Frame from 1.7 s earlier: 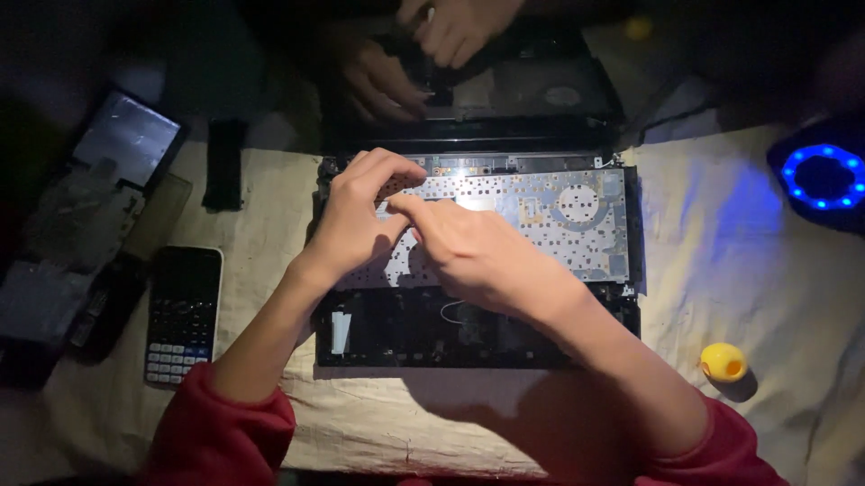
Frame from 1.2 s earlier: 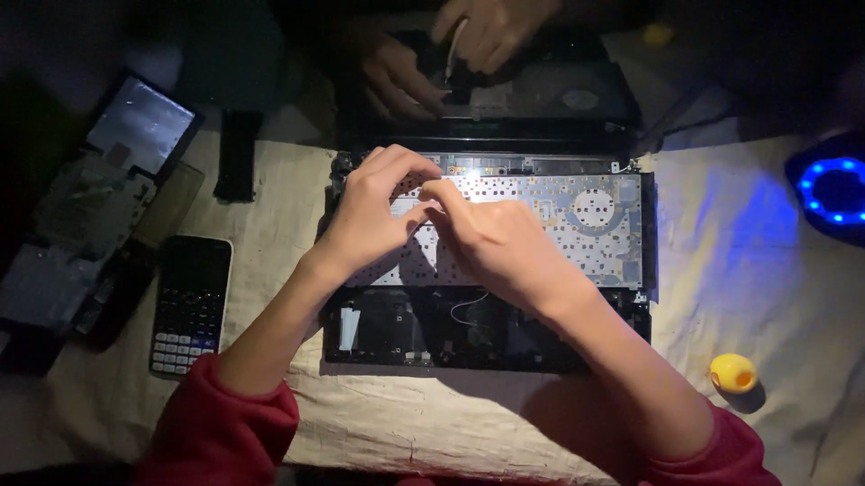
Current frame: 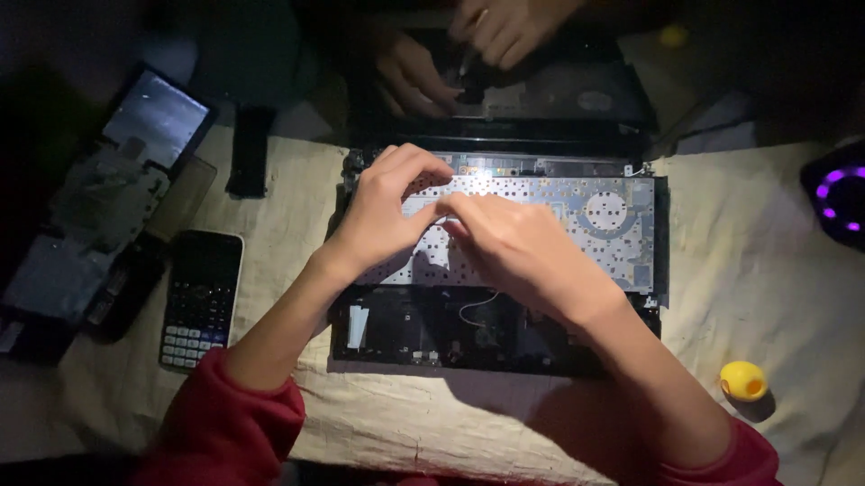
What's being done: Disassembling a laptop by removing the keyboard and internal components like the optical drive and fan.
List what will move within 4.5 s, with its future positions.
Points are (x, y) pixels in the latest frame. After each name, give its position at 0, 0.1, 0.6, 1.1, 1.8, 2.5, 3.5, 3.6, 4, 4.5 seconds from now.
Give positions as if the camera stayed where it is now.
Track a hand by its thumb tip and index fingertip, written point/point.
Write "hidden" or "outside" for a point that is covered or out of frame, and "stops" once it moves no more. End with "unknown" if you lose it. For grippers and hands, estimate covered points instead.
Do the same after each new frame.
white precision screwdriver: (443, 220) (450, 221) (451, 217) (453, 213) (452, 223) (477, 206) (437, 226) (403, 234) (423, 247) (421, 238)
left hand: (454, 201)/(451, 177) (451, 202)/(452, 180) (447, 209)/(451, 180) (451, 209)/(450, 180) (456, 207)/(453, 182) (452, 216)/(454, 200) (320, 195)/(325, 187) (324, 195)/(329, 192) (338, 202)/(342, 188) (382, 241)/(391, 233)
right hand: (453, 228)/(447, 209) (449, 229)/(442, 212) (450, 229)/(448, 218) (461, 227)/(446, 201) (456, 238)/(437, 209) (485, 221)/(462, 184) (424, 237)/(405, 213) (400, 244)/(390, 217) (408, 245)/(397, 249) (414, 237)/(409, 238)

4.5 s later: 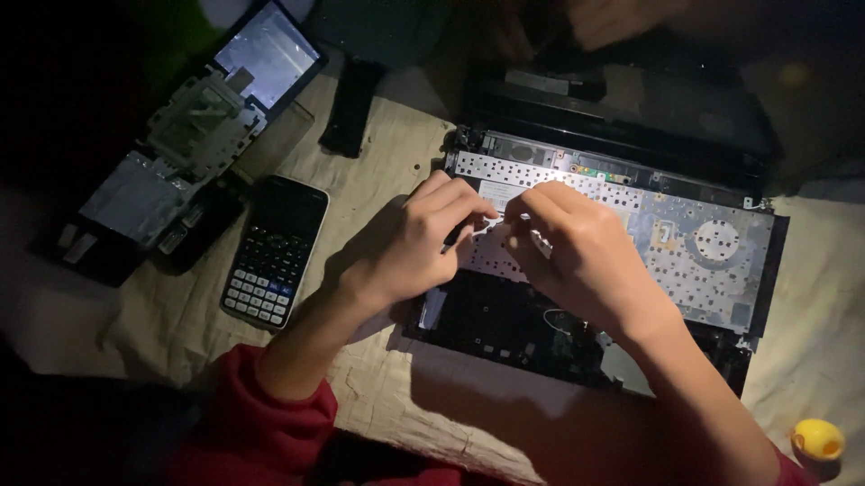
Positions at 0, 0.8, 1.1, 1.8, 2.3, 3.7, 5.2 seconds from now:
white precision screwdriver: (527, 231) (495, 214) (493, 213) (492, 220) (496, 214) (593, 219) (579, 219)
left hand: (473, 226)/(488, 219) (387, 161)/(381, 144) (357, 163)/(338, 143) (473, 232)/(476, 214) (474, 229)/(495, 221) (486, 235)/(492, 215) (485, 235)/(491, 214)
right hand: (519, 229)/(515, 228) (495, 220)/(502, 206) (500, 225)/(498, 209) (497, 231)/(497, 209) (500, 227)/(497, 203) (566, 238)/(570, 209) (555, 234)/(567, 214)

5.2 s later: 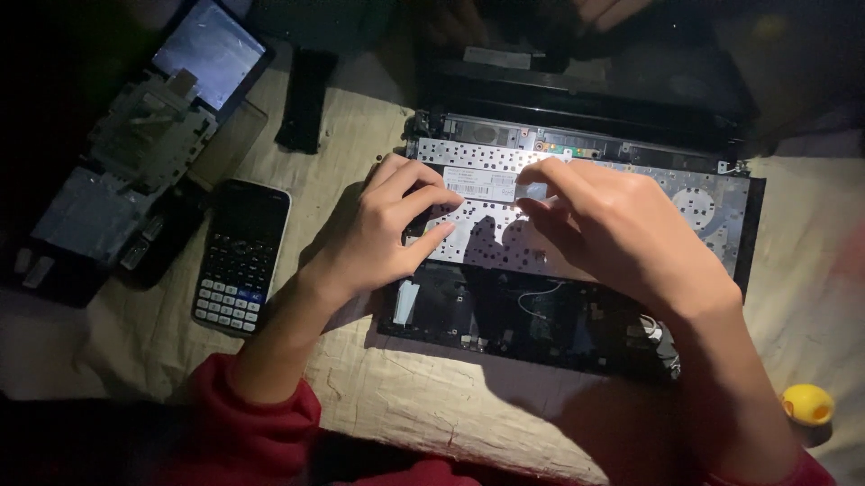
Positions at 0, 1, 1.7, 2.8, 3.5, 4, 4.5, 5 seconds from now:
white precision screwdriver: (545, 201) (628, 204) (606, 201) (594, 211) (628, 210) (642, 211) (643, 204) (572, 214)
left hand: (454, 225)/(457, 202) (556, 226)/(559, 213) (536, 200)/(532, 184) (545, 219)/(535, 200) (591, 227)/(583, 212) (592, 226)/(597, 214) (568, 251)/(562, 118) (503, 243)/(510, 173)
right hand: (522, 218)/(531, 196) (610, 192)/(613, 183) (607, 181)/(606, 190) (587, 195)/(587, 206) (620, 197)/(614, 212) (628, 198)/(615, 208) (616, 192)/(634, 184) (534, 221)/(557, 215)

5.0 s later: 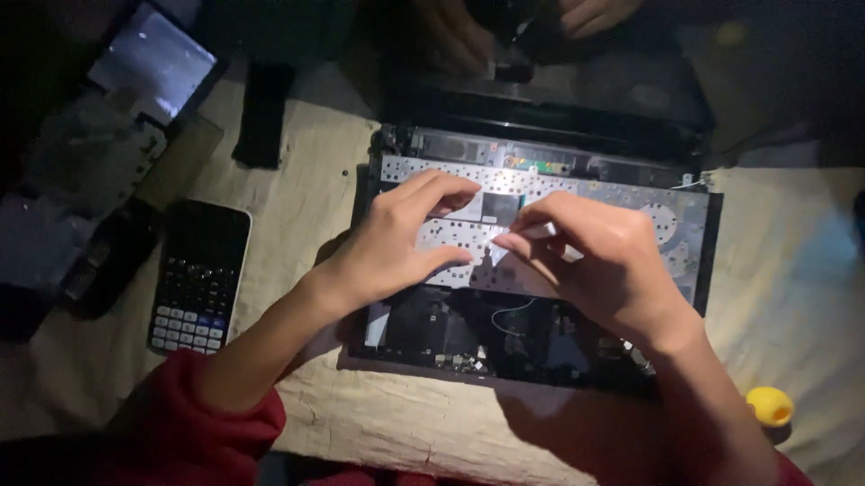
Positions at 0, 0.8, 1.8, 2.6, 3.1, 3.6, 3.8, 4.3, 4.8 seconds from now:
white precision screwdriver: (538, 239) (520, 229) (485, 240) (499, 239) (490, 249) (497, 244) (493, 236) stops
left hand: (473, 262)/(477, 193) (474, 260)/(477, 190) (432, 228)/(501, 207) (496, 240)/(524, 219) (504, 241)/(509, 222) (477, 231)/(505, 235) (444, 245)/(514, 213) (493, 233)/(504, 229) (494, 238)/(491, 243)
right hand: (501, 246)/(524, 240) (490, 240)/(510, 231) (499, 234)/(491, 220) (504, 230)/(529, 237) (516, 233)/(502, 249) (526, 235)/(493, 217) (498, 222)/(523, 239) (532, 233)/(494, 224) (464, 263)/(494, 209)

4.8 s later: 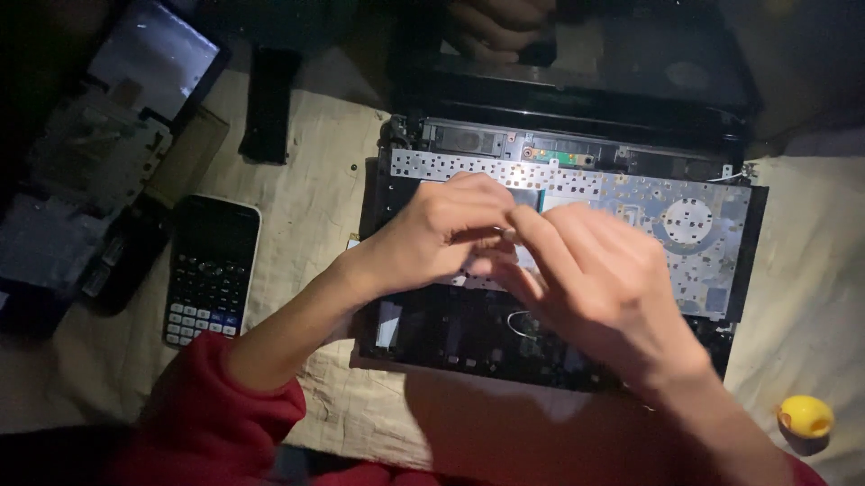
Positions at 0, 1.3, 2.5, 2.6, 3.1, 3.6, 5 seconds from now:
white precision screwdriver: (508, 235) (678, 209) (510, 281) (505, 290) (495, 283) (497, 283) (447, 233)
left hand: (510, 239)/(508, 243) (336, 156)/(339, 125) (414, 247)/(411, 243) (420, 252)/(424, 249) (421, 258)/(424, 255) (416, 257)/(425, 248) (383, 236)/(436, 229)
right hand: (478, 268)/(511, 210) (694, 206)/(711, 244) (515, 316)/(531, 282) (505, 326)/(516, 297) (499, 320)/(506, 291) (500, 314)/(515, 287) (435, 238)/(452, 254)

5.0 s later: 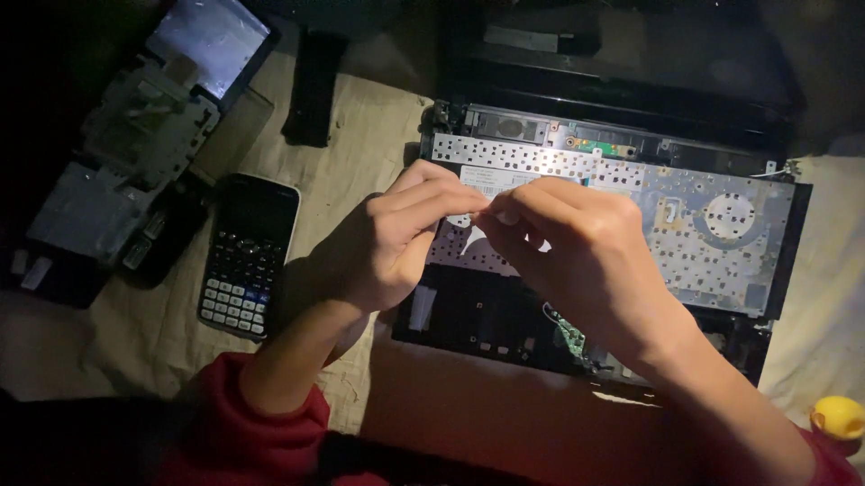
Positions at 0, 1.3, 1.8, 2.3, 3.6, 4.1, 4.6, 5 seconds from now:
left hand: (431, 213)/(485, 207) (440, 227)/(489, 203) (490, 235)/(490, 219) (485, 245)/(499, 197) (480, 229)/(480, 214) (487, 243)/(498, 228) (485, 236)/(481, 233) (484, 238)/(483, 230)
right hand: (487, 215)/(504, 230) (517, 216)/(485, 207) (460, 214)/(536, 256) (517, 215)/(505, 224) (482, 209)/(489, 213) (507, 235)/(508, 265) (513, 231)/(489, 252) (513, 234)/(486, 236)

